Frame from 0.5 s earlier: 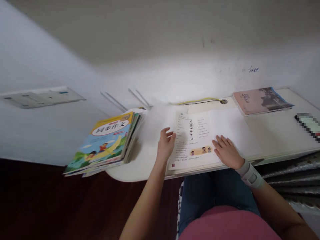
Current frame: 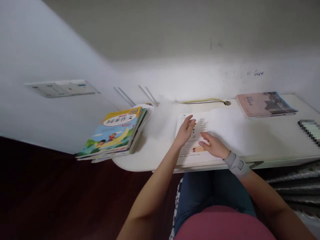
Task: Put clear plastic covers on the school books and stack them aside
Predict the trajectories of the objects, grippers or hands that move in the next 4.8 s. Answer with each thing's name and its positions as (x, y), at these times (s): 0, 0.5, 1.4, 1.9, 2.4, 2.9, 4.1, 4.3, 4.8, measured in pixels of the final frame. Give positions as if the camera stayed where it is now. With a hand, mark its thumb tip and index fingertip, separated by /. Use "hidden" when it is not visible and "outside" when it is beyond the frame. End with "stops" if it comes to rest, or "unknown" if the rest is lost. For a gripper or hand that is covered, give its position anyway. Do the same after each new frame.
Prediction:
colorful children's encyclopedia book: (213, 137) (211, 138) (221, 132) (215, 131) (232, 128) (221, 135) (230, 134) (228, 132) (226, 130)
clear plastic book cover: (216, 135) (207, 136) (212, 122) (203, 132) (202, 135) (205, 132) stops
left hand: (193, 121)/(191, 116) (172, 146)/(169, 137) (207, 112)/(205, 113) (170, 138)/(167, 139) (154, 140)/(152, 136) (192, 142)/(195, 136) (209, 145)/(210, 137) (216, 143)/(217, 139) (234, 144)/(226, 151)
right hand: (202, 141)/(200, 131) (211, 148)/(211, 140) (213, 141)/(215, 115) (219, 145)/(208, 141) (250, 136)/(248, 125) (241, 143)/(241, 133) (250, 134)/(248, 127) (246, 133)/(241, 123) (236, 136)/(235, 121)

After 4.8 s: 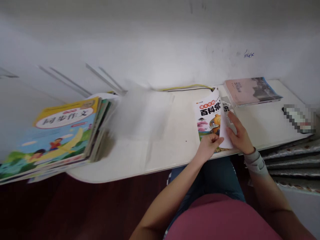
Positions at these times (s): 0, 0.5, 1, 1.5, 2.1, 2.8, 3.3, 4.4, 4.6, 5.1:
colorful children's encyclopedia book: (216, 123) (214, 126) (210, 126) (208, 125) (212, 125) (212, 127) (212, 126) (207, 128) stops
clear plastic book cover: (195, 129) (198, 129) (198, 129) (200, 128) (200, 129) (200, 130) stops
left hand: (226, 138)/(217, 146) (173, 137)/(171, 127) (170, 137)/(166, 126) (177, 141)/(169, 127) unknown
right hand: (227, 130)/(227, 113) (191, 146)/(186, 131) (183, 142)/(181, 133) (180, 121)/(177, 112) (187, 109)/(188, 99) (185, 112)/(187, 103) (182, 111)/(185, 102) (191, 140)/(191, 126) (192, 142)/(192, 128) (189, 138)/(190, 125)

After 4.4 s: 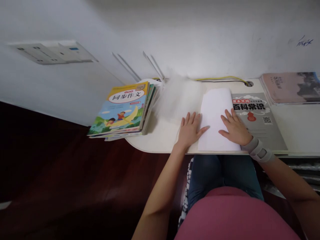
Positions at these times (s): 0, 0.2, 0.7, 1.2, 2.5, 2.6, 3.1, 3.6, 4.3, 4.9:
colorful children's encyclopedia book: (238, 121) (238, 122) (238, 122) (237, 122) (237, 123) (237, 122) (235, 123) (235, 123) (232, 121) (231, 122)
right hand: (220, 130)/(222, 116) (220, 132)/(222, 119) (218, 128)/(221, 116) (218, 130)/(217, 119) (224, 124)/(229, 110) (224, 124)/(229, 110) (220, 127)/(224, 113) (215, 108)/(220, 95) (223, 137)/(226, 116) (218, 149)/(219, 125)

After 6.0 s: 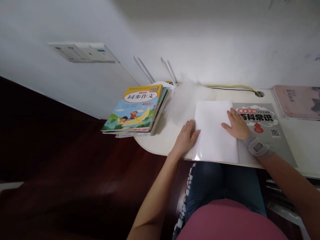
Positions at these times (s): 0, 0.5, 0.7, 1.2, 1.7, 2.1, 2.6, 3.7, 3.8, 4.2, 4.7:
colorful children's encyclopedia book: (238, 133) (237, 132) (237, 132) (236, 133) (236, 132) (235, 133) (271, 134) (246, 140) (246, 140) (245, 138) (243, 135)
clear plastic book cover: (236, 133) (235, 132) (235, 132) (235, 133) (234, 132) (233, 133) (271, 134) (246, 140) (246, 140) (245, 138) (243, 135)
left hand: (199, 131)/(194, 121) (194, 131)/(191, 123) (193, 130)/(191, 122) (194, 130)/(191, 123) (186, 129)/(183, 121) (184, 126)/(181, 116) (259, 122)/(251, 100) (226, 108)/(223, 111) (227, 108)/(224, 109) (222, 108)/(220, 106) (240, 118)/(234, 110)
right hand: (221, 123)/(227, 111) (217, 151)/(222, 130) (215, 153)/(219, 132) (214, 147)/(220, 130) (217, 120)/(225, 110) (214, 168)/(218, 146) (262, 159)/(259, 149) (285, 127)/(285, 131) (285, 127)/(285, 130) (279, 120)/(278, 119) (273, 115)/(272, 114)

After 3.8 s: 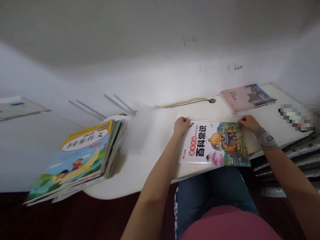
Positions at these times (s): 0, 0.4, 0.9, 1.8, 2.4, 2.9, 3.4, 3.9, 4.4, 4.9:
colorful children's encyclopedia book: (215, 143) (213, 141) (210, 140) (211, 141) (211, 141) (214, 141) (213, 141) (209, 139) (208, 138) (210, 141)
clear plastic book cover: (215, 143) (213, 141) (210, 140) (211, 141) (211, 141) (214, 141) (213, 141) (209, 139) (208, 138) (210, 141)
left hand: (188, 121)/(187, 123) (183, 122)/(183, 121) (200, 126)/(195, 120) (191, 128)/(186, 123) (209, 133)/(208, 123) (197, 128)/(195, 122) (182, 128)/(179, 124) (182, 126)/(179, 121) (179, 123)/(179, 127) (184, 123)/(182, 120)
right hand: (239, 120)/(240, 122) (232, 116)/(233, 115) (227, 114)/(227, 114) (222, 125)/(224, 117) (202, 126)/(201, 122) (215, 124)/(214, 118) (220, 120)/(220, 119) (220, 119)/(221, 117) (224, 112)/(226, 115) (222, 114)/(225, 118)

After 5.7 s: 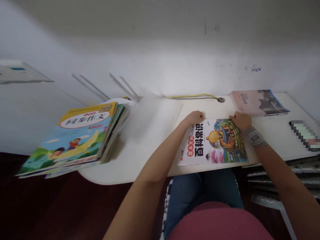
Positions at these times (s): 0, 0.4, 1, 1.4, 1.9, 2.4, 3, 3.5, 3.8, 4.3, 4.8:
colorful children's encyclopedia book: (213, 141) (212, 141) (212, 142) (214, 142) (213, 145) (236, 111) (258, 103) (259, 102) (259, 101) (258, 101) (261, 104)
clear plastic book cover: (213, 141) (212, 141) (212, 142) (214, 142) (213, 145) (236, 111) (258, 103) (259, 102) (259, 101) (258, 101) (261, 104)
left hand: (203, 118)/(202, 121) (203, 119)/(202, 119) (191, 118)/(187, 121) (191, 117)/(186, 123) (185, 145)/(183, 142) (203, 116)/(199, 114) (240, 104)/(240, 99) unknown
right hand: (230, 115)/(232, 118) (205, 128)/(204, 120) (223, 126)/(223, 117) (223, 126)/(224, 118) (222, 126)/(223, 118) (231, 130)/(231, 123) (234, 126)/(231, 124) (234, 126)/(231, 126) (234, 126)/(231, 125) (235, 126)/(231, 124) (237, 128)/(233, 125)

